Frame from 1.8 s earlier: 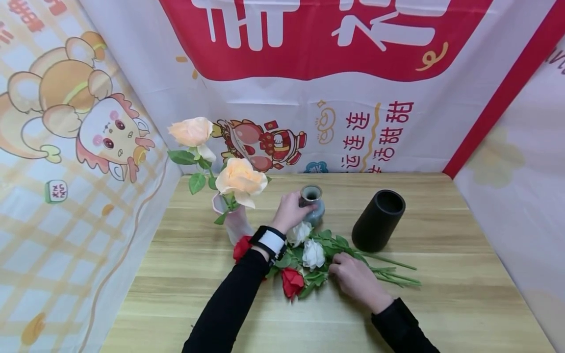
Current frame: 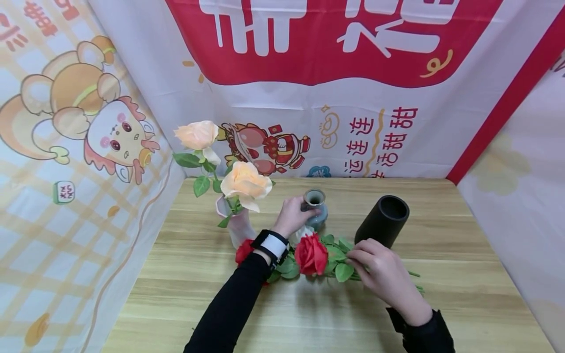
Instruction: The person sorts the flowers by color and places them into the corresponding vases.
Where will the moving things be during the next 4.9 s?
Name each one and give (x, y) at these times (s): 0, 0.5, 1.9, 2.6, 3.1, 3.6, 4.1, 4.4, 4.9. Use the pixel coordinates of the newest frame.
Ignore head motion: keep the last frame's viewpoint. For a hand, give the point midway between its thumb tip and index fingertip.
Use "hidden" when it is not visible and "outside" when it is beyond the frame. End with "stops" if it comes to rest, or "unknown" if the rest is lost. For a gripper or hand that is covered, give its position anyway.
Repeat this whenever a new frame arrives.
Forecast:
red rose: (311, 255) (317, 215) (395, 156) (427, 171) (361, 179) (346, 186) stops
right hand: (342, 260) (342, 234) (355, 187) (366, 182) (336, 192) (331, 197) (320, 226) (324, 243) (309, 285)

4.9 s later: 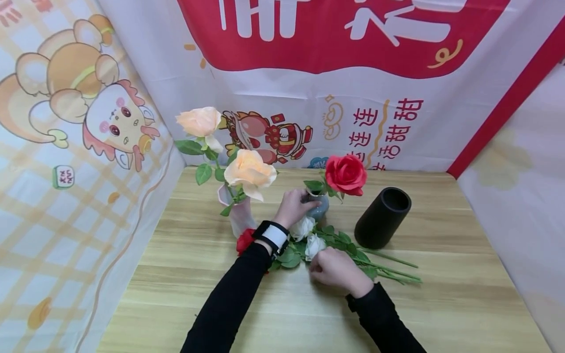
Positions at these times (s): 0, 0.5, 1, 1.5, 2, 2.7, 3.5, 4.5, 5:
red rose: (245, 240) (245, 240) (245, 240) (245, 241) (245, 248) (256, 259) (270, 274) (296, 239) (296, 212)
left hand: (316, 201) (315, 201) (316, 201) (316, 201) (315, 201) (316, 201) (315, 201) (316, 202) (304, 196)
right hand: (309, 274) (309, 263) (308, 262) (309, 268) (310, 269) (320, 269) (344, 263) (360, 245) (354, 237)

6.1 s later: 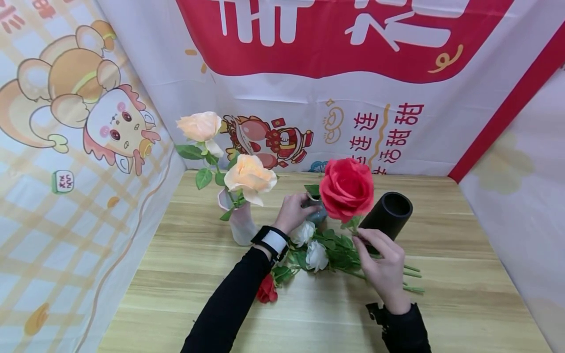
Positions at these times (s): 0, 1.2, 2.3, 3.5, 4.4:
red rose: (347, 189) (470, 163) (448, 196) (376, 168) (374, 169)
right hand: (350, 235) (356, 205) (347, 192) (326, 186) (300, 270)

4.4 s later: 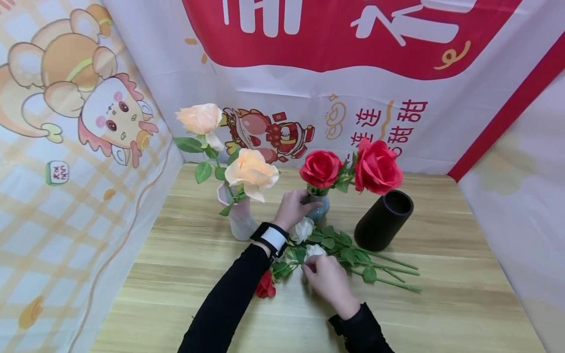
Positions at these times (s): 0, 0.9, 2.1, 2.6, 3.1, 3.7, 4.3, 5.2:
red rose: (266, 285) (266, 285) (264, 305) (260, 299) (258, 289) (264, 283) (282, 272) (296, 231)
right hand: (299, 266) (295, 263) (293, 269) (294, 268) (296, 269) (310, 266) (329, 251) (339, 232)

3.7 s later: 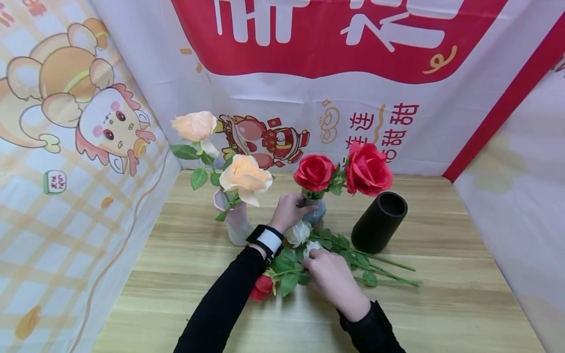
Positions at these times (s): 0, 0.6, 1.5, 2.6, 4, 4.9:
red rose: (261, 287) (278, 276) (290, 234) (341, 216) (345, 197) (305, 200)
right hand: (307, 269) (325, 253) (334, 234) (349, 217) (341, 192) (311, 190)

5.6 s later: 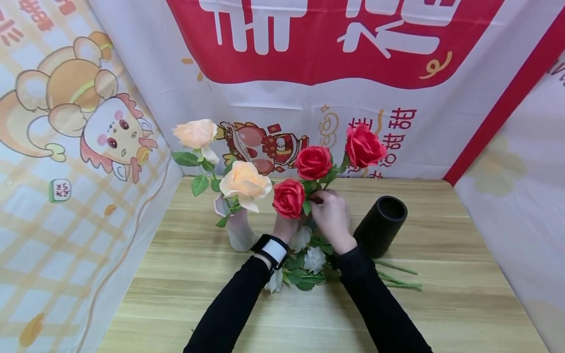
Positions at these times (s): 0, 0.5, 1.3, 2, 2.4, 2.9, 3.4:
left hand: (299, 209) (305, 202) (303, 207) (341, 221) (361, 214) (373, 214) (379, 216)
right hand: (306, 199) (318, 220) (340, 261) (336, 279) (330, 283) (328, 286) (324, 280)

